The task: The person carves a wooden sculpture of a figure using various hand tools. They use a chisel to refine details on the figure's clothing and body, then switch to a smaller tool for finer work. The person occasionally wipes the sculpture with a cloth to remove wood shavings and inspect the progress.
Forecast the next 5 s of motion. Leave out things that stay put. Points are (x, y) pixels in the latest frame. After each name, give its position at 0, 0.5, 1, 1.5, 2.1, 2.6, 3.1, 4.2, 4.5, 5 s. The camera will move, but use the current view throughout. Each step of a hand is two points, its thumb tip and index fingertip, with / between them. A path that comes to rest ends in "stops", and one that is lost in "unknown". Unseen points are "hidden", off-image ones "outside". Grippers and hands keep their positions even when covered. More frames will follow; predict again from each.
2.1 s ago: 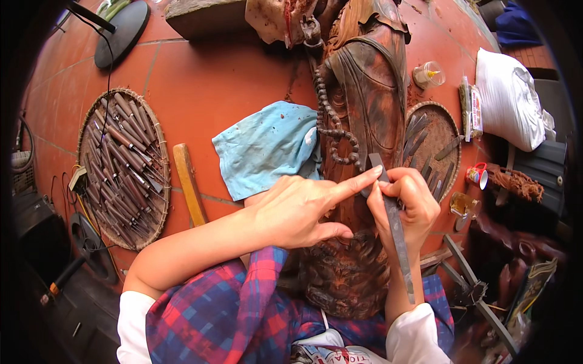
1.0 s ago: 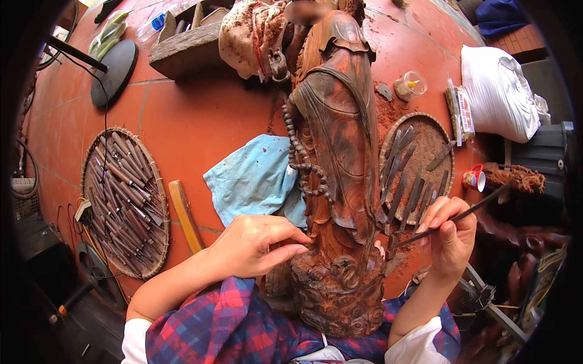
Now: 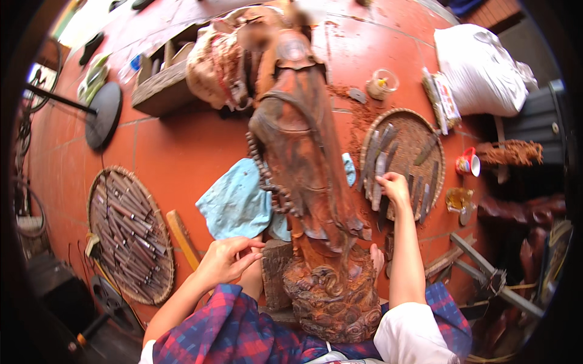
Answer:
wide flat steel scraper with rounded end: (378, 181) (393, 166) (244, 180) (251, 169) (259, 147) (258, 144) (185, 114) (230, 193) (199, 284) (404, 233)
left hand: (256, 257)/(258, 247) (275, 211)/(273, 155) (302, 207)/(292, 182) (298, 196)/(287, 164) (294, 182)/(284, 162) (296, 179)/(283, 156) (267, 154)/(260, 151) (279, 198)/(261, 164) (257, 264)/(255, 250) (259, 273)/(261, 252)
right hand: (374, 177)/(378, 179) (426, 143)/(389, 144) (230, 123)/(244, 173) (242, 110)/(252, 160) (256, 91)/(260, 141) (257, 77)/(256, 133) outside/(169, 105) (169, 195)/(194, 195) (174, 280)/(202, 266) (433, 235)/(401, 215)

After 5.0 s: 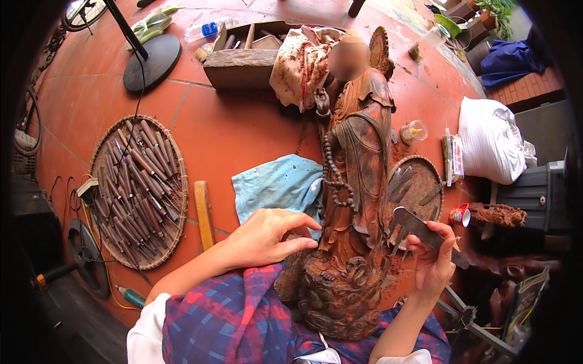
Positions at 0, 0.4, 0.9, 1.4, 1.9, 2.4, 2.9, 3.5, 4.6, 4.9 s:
wide flat steel scraper with rounded end: (430, 237) (427, 229) (397, 221) (406, 230) (408, 229) (465, 196) (377, 194) (359, 170) (359, 168) (358, 161)
left hand: (318, 250)/(317, 235) (309, 242)/(310, 233) (275, 235)/(273, 233) (270, 235)/(269, 233) (277, 235)/(274, 232) (301, 181)/(302, 177) (341, 214)/(354, 173) (342, 204)/(356, 158) stops
right hand: (451, 237)/(428, 226) (423, 225)/(429, 221) (395, 219)/(395, 221) (405, 234)/(405, 236) (405, 232)/(409, 234) (483, 205)/(476, 191) (365, 193)/(378, 185) (358, 165)/(366, 170) (355, 163)/(362, 169) (354, 162)/(360, 166)

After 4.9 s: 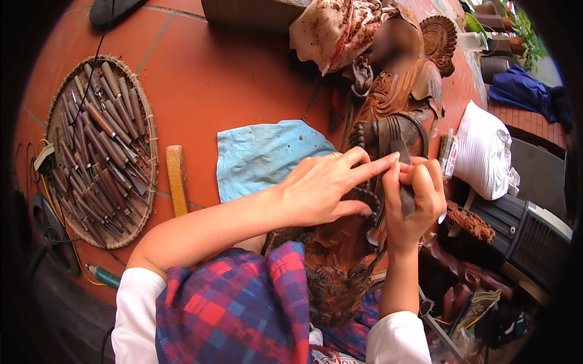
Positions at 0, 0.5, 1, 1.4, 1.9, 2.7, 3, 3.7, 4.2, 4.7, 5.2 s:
wide flat steel scraper with rounded end: (404, 180) (407, 181) (400, 186) (390, 195) (393, 193) (400, 198) (396, 208) (403, 198) (404, 206) (406, 226) (401, 210)
left hand: (362, 214)/(392, 160) (358, 209)/(394, 159) (357, 214)/(392, 162) (354, 217)/(390, 171) (354, 218)/(390, 169) (355, 224)/(396, 178) (354, 227)/(392, 178) (351, 225)/(394, 179) (346, 225)/(392, 183) (360, 235)/(394, 192) (361, 240)/(391, 185)
right hand: (392, 172)/(401, 183) (393, 171)/(402, 184) (388, 177)/(395, 185) (384, 185)/(392, 195) (387, 185)/(395, 196) (390, 188)/(402, 201) (390, 189)/(400, 202) (393, 187)/(402, 200) (388, 199)/(397, 210) (393, 203)/(407, 209) (391, 194)/(401, 204)

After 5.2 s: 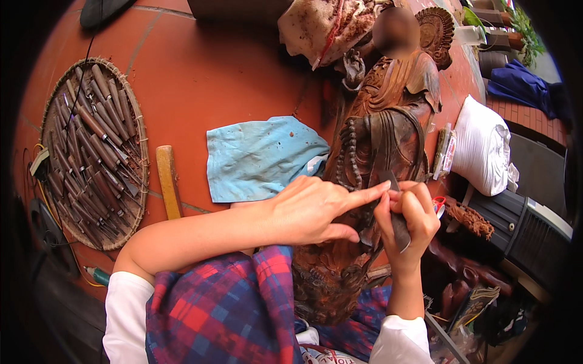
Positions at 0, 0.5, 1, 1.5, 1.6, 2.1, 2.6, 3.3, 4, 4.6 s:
wide flat steel scraper with rounded end: (396, 212) (396, 204) (406, 196) (414, 197) (402, 202) (412, 197) (401, 232) (388, 223) (397, 223) (396, 223)
left hand: (354, 241)/(386, 184) (354, 238)/(386, 179) (360, 237)/(388, 176) (367, 228)/(396, 164) (361, 236)/(391, 174) (363, 237)/(391, 180) (355, 253)/(384, 198) (347, 255)/(376, 197) (351, 249)/(378, 191) (346, 255)/(379, 195)
right hand: (386, 194)/(397, 205) (383, 190)/(395, 201) (388, 183)/(398, 195) (399, 176)/(408, 190) (392, 185)/(401, 199) (396, 186)/(404, 201) (387, 201)/(396, 215) (376, 205)/(385, 216) (382, 197)/(391, 209) (380, 204)/(389, 217)

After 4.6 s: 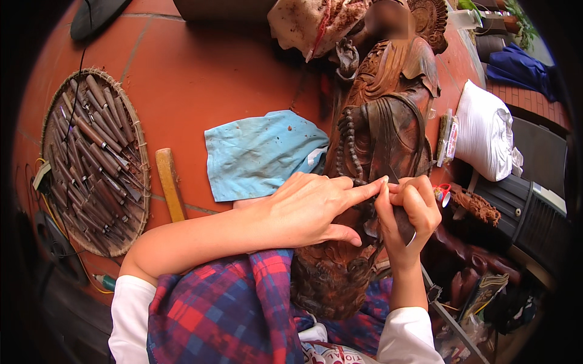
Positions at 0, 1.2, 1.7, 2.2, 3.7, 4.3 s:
wide flat steel scraper with rounded end: (399, 211) (396, 227) (399, 230) (398, 218) (390, 232) (400, 231)
left hand: (350, 247)/(380, 184) (348, 252)/(380, 194) (344, 262)/(380, 207) (353, 252)/(388, 191) (335, 263)/(375, 211) (336, 257)/(382, 210)
right hand: (381, 193)/(391, 206) (384, 203)/(394, 213) (385, 215)/(397, 227) (386, 204)/(396, 216) (378, 224)/(387, 225) (388, 215)/(395, 222)

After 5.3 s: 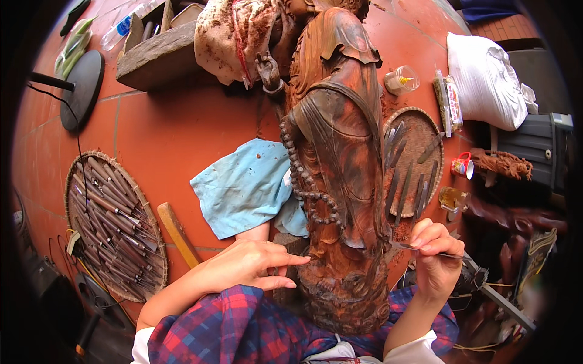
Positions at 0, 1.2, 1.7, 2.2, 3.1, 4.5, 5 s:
wide flat steel scraper with rounded end: (428, 250) (428, 224) (416, 203) (414, 212) (406, 198) stops
left hand: (292, 287)/(309, 262) (241, 194)/(236, 153) (247, 227)/(249, 220) (268, 254)/(268, 238) (264, 252)/(264, 233) (259, 252)/(259, 234) (255, 249)/(256, 233)
right hand: (421, 261)/(419, 253) (433, 223)/(438, 190) (434, 238)/(415, 209) (428, 240)/(411, 198) (404, 196)/(412, 190) (408, 235)/(408, 239) (418, 158)/(418, 163)

